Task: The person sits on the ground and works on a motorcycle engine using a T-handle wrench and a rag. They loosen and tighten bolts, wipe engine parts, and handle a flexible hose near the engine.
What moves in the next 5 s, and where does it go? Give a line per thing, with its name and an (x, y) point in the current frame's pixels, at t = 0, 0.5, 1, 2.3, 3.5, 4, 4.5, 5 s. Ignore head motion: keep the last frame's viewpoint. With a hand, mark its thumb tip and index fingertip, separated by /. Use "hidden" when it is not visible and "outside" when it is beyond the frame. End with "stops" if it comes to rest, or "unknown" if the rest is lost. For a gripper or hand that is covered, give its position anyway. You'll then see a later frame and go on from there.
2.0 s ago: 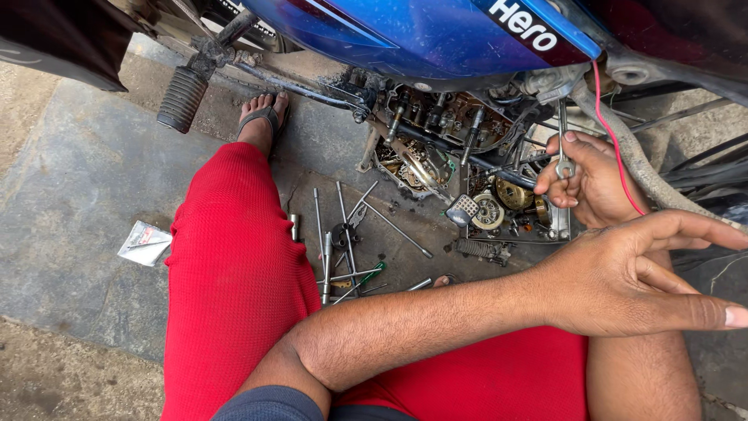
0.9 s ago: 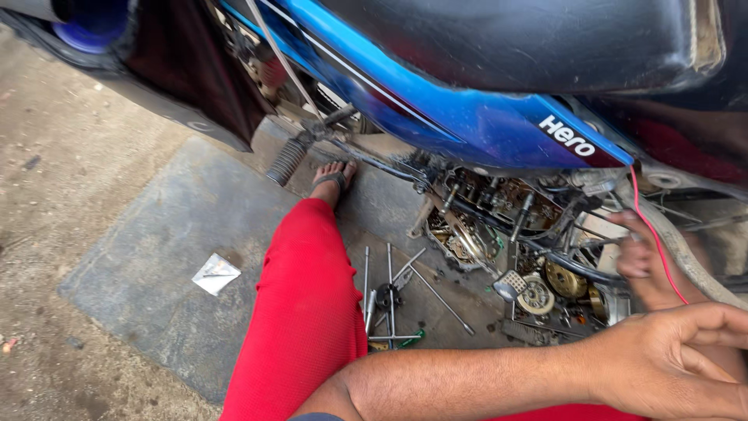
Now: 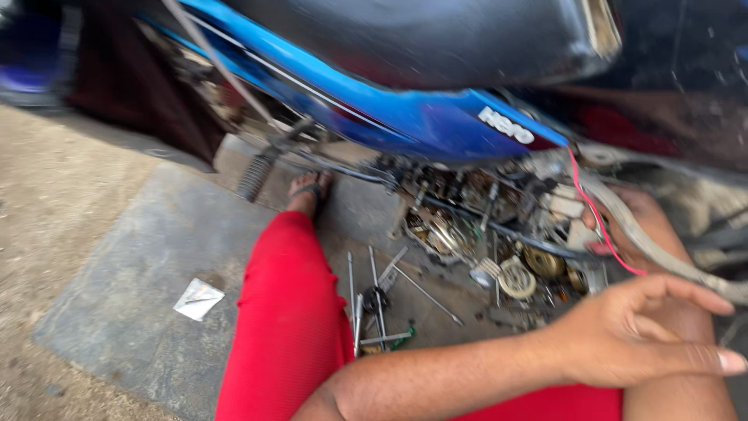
silver open-ended spanner: (562, 205) (545, 203) hidden hidden hidden hidden hidden hidden
grey flexible hose: (642, 240) (642, 240) (642, 240) (557, 217) (551, 218) (557, 221) (553, 216) (552, 215)
red wire with taped end: (595, 215) (595, 215) (595, 215) (581, 234) (572, 230) (599, 232) (589, 230) (585, 233)
left hand: (698, 364)/(693, 327) (724, 366)/(710, 320) (721, 371)/(709, 332) (555, 247)/(524, 265) (539, 250)/(523, 271) (542, 252)/(526, 271) (538, 248)/(521, 269) (540, 247)/(519, 269)
right hand: (586, 200)/(575, 202) (555, 184)/(543, 186) (566, 236)/(558, 237) (545, 167)/(559, 151) (545, 176)/(556, 164) (551, 173)/(558, 158) stops

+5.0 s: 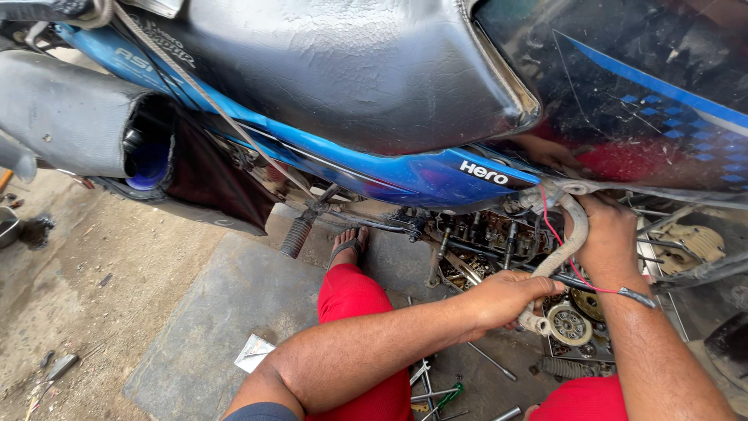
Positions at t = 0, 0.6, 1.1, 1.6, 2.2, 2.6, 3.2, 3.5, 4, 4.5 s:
silver open-ended spanner: hidden hidden hidden hidden hidden hidden hidden hidden (578, 236) (566, 262)
grey flexible hose: (562, 253) (561, 252) (562, 250) (559, 253) (564, 260) (565, 262) (534, 258) (527, 256) (522, 260) (526, 265)
red wire with taped end: (573, 265) (571, 263) (573, 262) (576, 261) (577, 268) (580, 268) (537, 263) (534, 253) (530, 245) (530, 245)
left hand: (561, 285)/(546, 309) (562, 283)/(544, 308) (562, 284)/(543, 307) (563, 282)/(542, 305) (561, 293)/(554, 314) (564, 296)/(552, 321) (501, 291)/(509, 272) (497, 285)/(496, 270) (501, 296)/(492, 281) (506, 302)/(488, 286)
right hand: (568, 211)/(568, 194) (566, 205)/(568, 192) (563, 203)/(572, 197) (567, 210)/(568, 198) (564, 215)/(567, 205) (555, 239)/(561, 227) (496, 276)/(485, 258) (501, 285)/(483, 272) (592, 238)/(581, 231) (570, 229)/(560, 222)

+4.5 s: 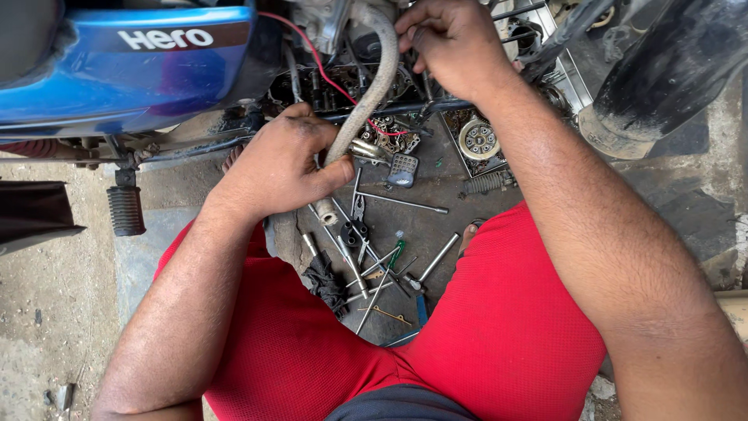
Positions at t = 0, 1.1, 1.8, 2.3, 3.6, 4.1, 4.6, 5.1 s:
silver open-ended spanner: (425, 80) (471, 48) hidden hidden hidden hidden hidden hidden
grey flexible hose: (359, 116) (385, 103) (387, 106) (384, 105) (390, 93) (388, 84) (394, 84) (396, 83)
red wire with taped end: (332, 84) (332, 84) (332, 84) (332, 84) (332, 84) (358, 81) (376, 78) (379, 78)
left hand: (351, 173)/(330, 162) (370, 156)/(343, 155) (371, 156)/(346, 151) (361, 165)/(344, 156) (375, 154)/(353, 144) (375, 148)/(359, 138) (378, 148)/(364, 137) (382, 148)/(366, 139)
right hand: (414, 31)/(399, 28) outside (549, 137)/(541, 149) (534, 137)/(540, 137) (447, 144)/(439, 145) outside (391, 2)/outside (390, 1)/outside

